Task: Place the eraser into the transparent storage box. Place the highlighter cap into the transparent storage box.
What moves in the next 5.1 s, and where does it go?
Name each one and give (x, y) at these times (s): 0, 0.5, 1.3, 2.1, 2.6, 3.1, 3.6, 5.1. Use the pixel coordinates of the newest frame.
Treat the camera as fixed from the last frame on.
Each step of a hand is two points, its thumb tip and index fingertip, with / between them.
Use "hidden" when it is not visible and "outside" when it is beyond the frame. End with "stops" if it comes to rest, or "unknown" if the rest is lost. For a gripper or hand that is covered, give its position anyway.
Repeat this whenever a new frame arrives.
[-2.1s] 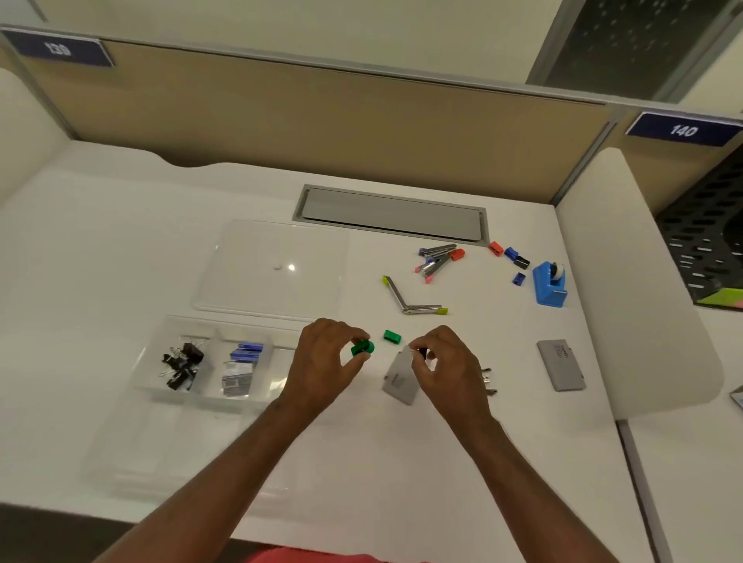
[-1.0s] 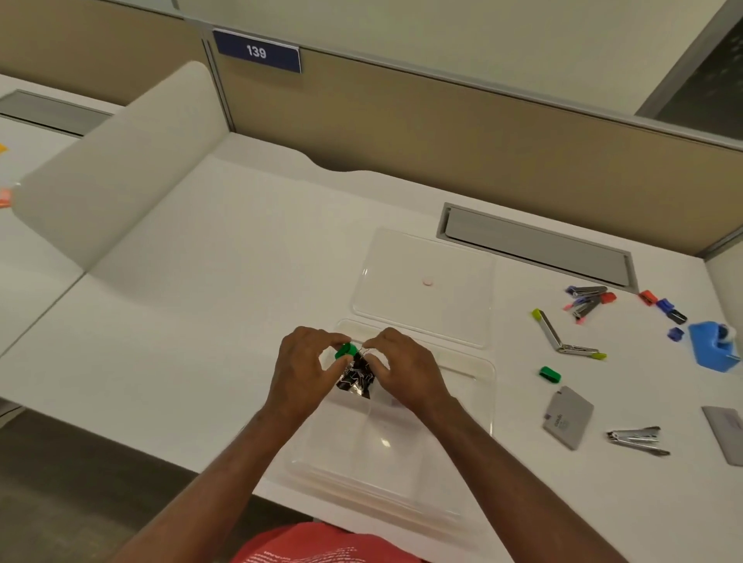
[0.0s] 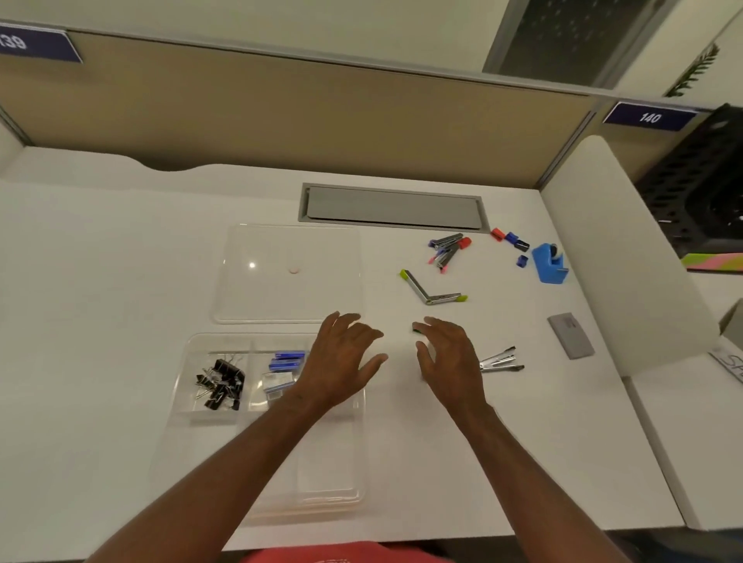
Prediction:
green pencil sharpener: (422, 328) (422, 328) (449, 266) (471, 249) (465, 252) (469, 255) (467, 264) (426, 279)
red pencil sharpener: (464, 243) (464, 243) (464, 243) hidden hidden hidden hidden (437, 287)
red pencil sharpener: (498, 233) (498, 233) (498, 233) (498, 233) (494, 233) (498, 237) (495, 240) (476, 260)
blue pencil sharpener: (521, 261) (521, 261) hidden hidden hidden (505, 241) (502, 245) (493, 266)
left hand: (384, 356)/(377, 335) (430, 337)/(422, 305) (455, 272)/(454, 252) (471, 246)/(469, 241) (463, 249)/(464, 242) (469, 250)/(469, 247) (471, 260)/(466, 257) (433, 289)/(425, 278)
right hand: (422, 345)/(420, 325) (489, 317)/(500, 286) (520, 266)/(518, 249) (504, 234)/(509, 224) (493, 236)/(501, 229) (501, 237)/(508, 231) (497, 241)/(502, 234) (481, 262)/(483, 254)

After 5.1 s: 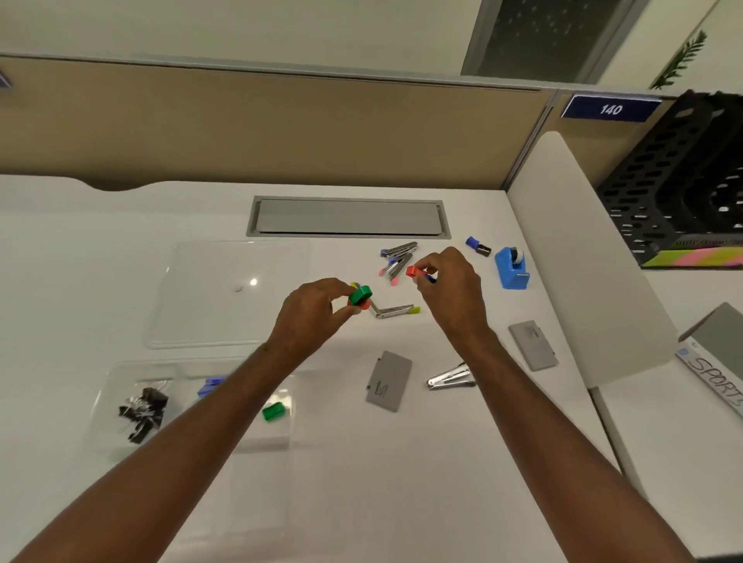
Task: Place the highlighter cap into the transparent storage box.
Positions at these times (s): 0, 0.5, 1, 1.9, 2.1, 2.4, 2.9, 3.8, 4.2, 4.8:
green pencil sharpener: (360, 295) (286, 375) (280, 381) (282, 389) stops
red pencil sharpener: (365, 304) (277, 388) (267, 394) (250, 403) stops
red pencil sharpener: (413, 272) (336, 319) (286, 370) hidden hidden hidden (268, 390) stops
blue pencil sharpener: (431, 277) (354, 325) (301, 373) (267, 428) stops
blue pencil sharpener: (472, 243) (472, 243) (472, 243) (472, 243) (472, 243) (472, 243) (472, 243) (472, 243) (469, 249) (450, 252)
left hand: (361, 306)/(355, 294) (279, 386)/(277, 378) (253, 403)/(259, 377) (309, 348)/(301, 297) (346, 325)/(338, 278) (400, 308)/(390, 265) (456, 289)/(446, 252) (476, 253)/(478, 230) (465, 245)/(464, 244) (456, 254)/(450, 240)
right hand: (416, 274)/(419, 265) (333, 324)/(340, 314) (272, 375)/(280, 367) (320, 347)/(352, 301) (363, 330)/(395, 287) (420, 311)/(452, 272) (472, 280)/(497, 249) (478, 251)/(487, 240) (476, 248)/(483, 243) (476, 244)/(481, 238)

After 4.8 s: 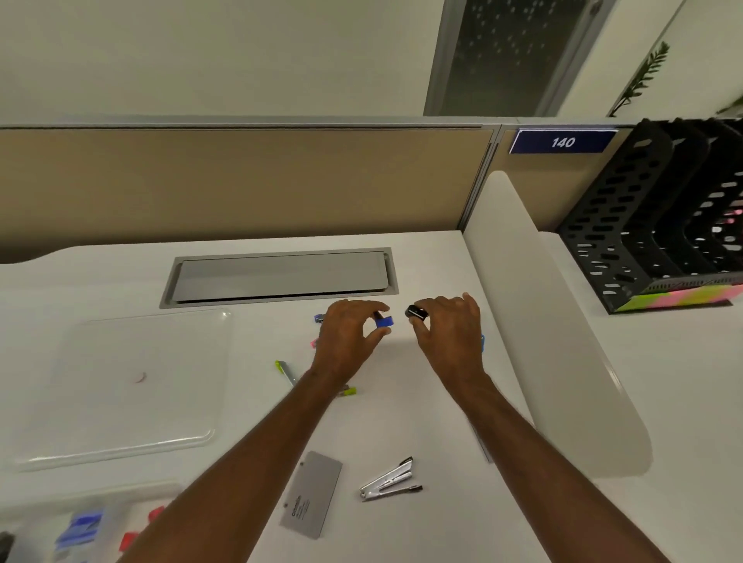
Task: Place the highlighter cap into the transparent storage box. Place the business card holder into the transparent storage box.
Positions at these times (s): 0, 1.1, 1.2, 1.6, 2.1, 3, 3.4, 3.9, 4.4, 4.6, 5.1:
blue pencil sharpener: (384, 322) (158, 498) (148, 517) (135, 551) stops
black pencil sharpener: (417, 312) (234, 432) (219, 445) (171, 499) stops
flat grey case: (311, 495) (311, 495) (311, 495) (311, 495) (311, 495) (311, 495) (311, 495) (300, 508) (306, 525) (312, 519) (273, 516)
flat grey case: (486, 429) (486, 429) (486, 429) (486, 429) (486, 429) (486, 429) (486, 429) (479, 416) (480, 420) (463, 437) (366, 452)
left hand: (389, 327)/(382, 308) (146, 527)/(139, 478) (132, 548)/(126, 499) outside/(110, 504) (97, 542)/(107, 491) (310, 525)/(330, 443) (314, 529)/(334, 447) (313, 500)/(320, 455) (316, 505)/(307, 491) (313, 503)/(303, 494) (255, 493)/(252, 498)
right hand: (412, 314)/(420, 303) (204, 459)/(214, 444) (182, 477)/(191, 462) (122, 534)/(128, 513) (138, 520)/(156, 478) (385, 467)/(395, 441) (451, 428)/(461, 405) (476, 433)/(493, 400) (464, 430)/(488, 400) (443, 426)/(461, 401) (368, 425)/(370, 411)

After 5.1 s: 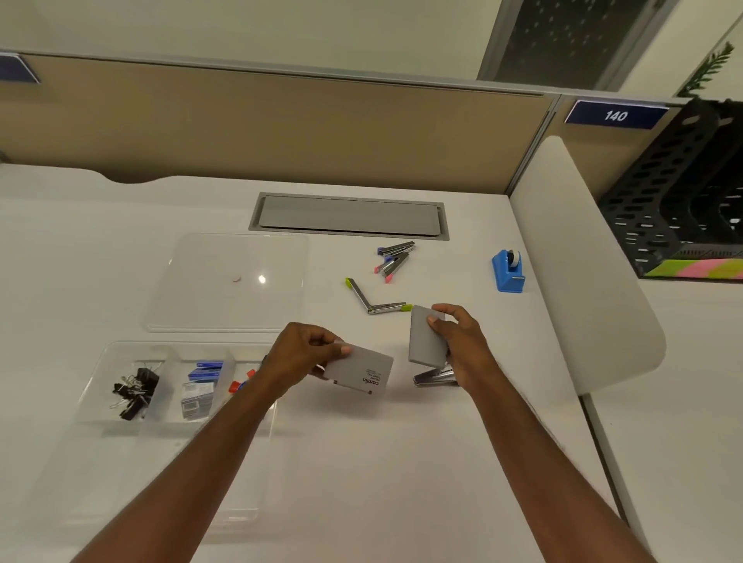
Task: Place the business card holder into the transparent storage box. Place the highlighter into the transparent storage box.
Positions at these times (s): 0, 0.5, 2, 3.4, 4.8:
flat grey case: (358, 368) (282, 368) (199, 485) (180, 483) hidden
flat grey case: (428, 335) (356, 337) (274, 397) (233, 456) (233, 456)
left hand: (347, 347)/(344, 351) (267, 342)/(265, 349) (224, 445)/(239, 434) (219, 398)/(222, 348) (455, 381)/(442, 351)
right hand: (432, 316)/(433, 309) (367, 317)/(365, 310) (292, 377)/(290, 367) (245, 394)/(272, 345) (478, 366)/(510, 328)

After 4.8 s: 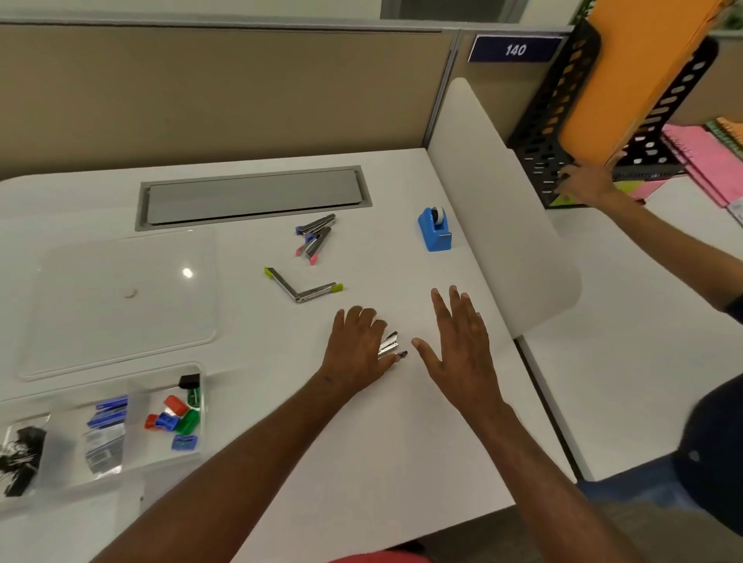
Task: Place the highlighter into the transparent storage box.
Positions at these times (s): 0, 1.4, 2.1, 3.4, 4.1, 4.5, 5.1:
silver stapler with black tips: (388, 346) (286, 301) (327, 235) (273, 273) (275, 302) (273, 320) (205, 363)
silver stapler with lime tips: (298, 294) (343, 288) (407, 295) hidden (366, 260) (352, 293) (295, 334)
silver stapler with pink tips: (315, 244) (315, 244) hidden (286, 272) (287, 292) (287, 308) (220, 351)
silver stapler with blue tips: (316, 225) (316, 225) (316, 225) (310, 235) (329, 233) (334, 260) (288, 288)
left hand: (397, 354)/(380, 326) (298, 306)/(282, 293) (332, 238)/(315, 230) (289, 273)/(275, 269) (289, 298)/(275, 295) (288, 316)/(272, 311) (220, 362)/(200, 356)
right hand: (415, 337)/(441, 292) (331, 284)/(336, 281) (408, 276)/(416, 282) (307, 222)/(301, 218) (339, 237)/(328, 227) (345, 267)/(334, 252) (290, 303)/(289, 284)

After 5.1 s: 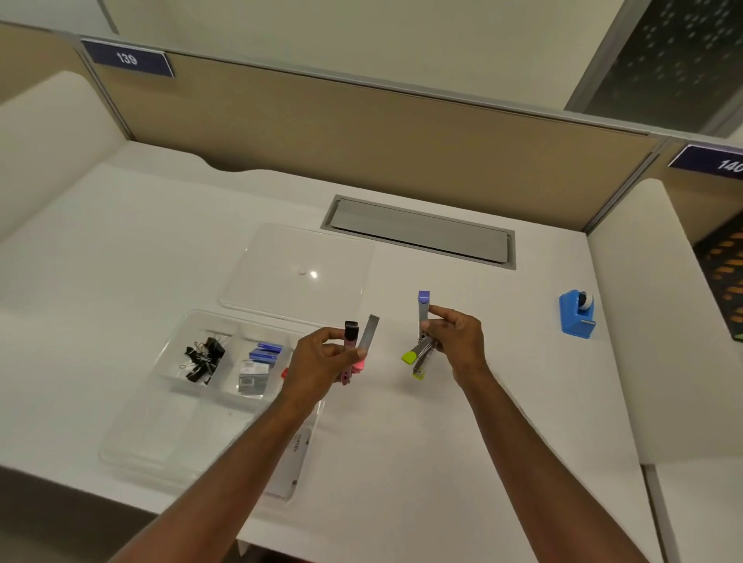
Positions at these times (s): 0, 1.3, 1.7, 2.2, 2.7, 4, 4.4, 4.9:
silver stapler with black tips: (349, 345) (327, 331) (324, 334) (279, 335) (230, 405) (205, 452) stops
silver stapler with lime tips: (418, 354) (393, 393) (389, 385) (373, 345) (323, 340) (222, 442) (233, 429) (233, 429)
silver stapler with pink tips: (366, 340) (345, 334) (343, 335) (302, 335) (253, 409) (225, 427) stops
silver stapler with blue tips: (424, 313) (388, 378) (389, 371) (371, 334) (314, 334) (201, 432) (183, 440) (183, 440)
left hand: (366, 348)/(353, 338) (335, 338)/(329, 323) (334, 340)/(326, 325) (285, 346)/(282, 330) (212, 422)/(232, 393) (193, 368)/(205, 345) (210, 361)/(218, 323) (294, 310)/(294, 268)
right hand: (426, 326)/(429, 310) (410, 391)/(391, 356) (404, 384)/(398, 362) (374, 357)/(376, 330) (316, 357)/(322, 328) (226, 427)/(211, 411) (238, 390)/(234, 363) (323, 329)/(358, 291)

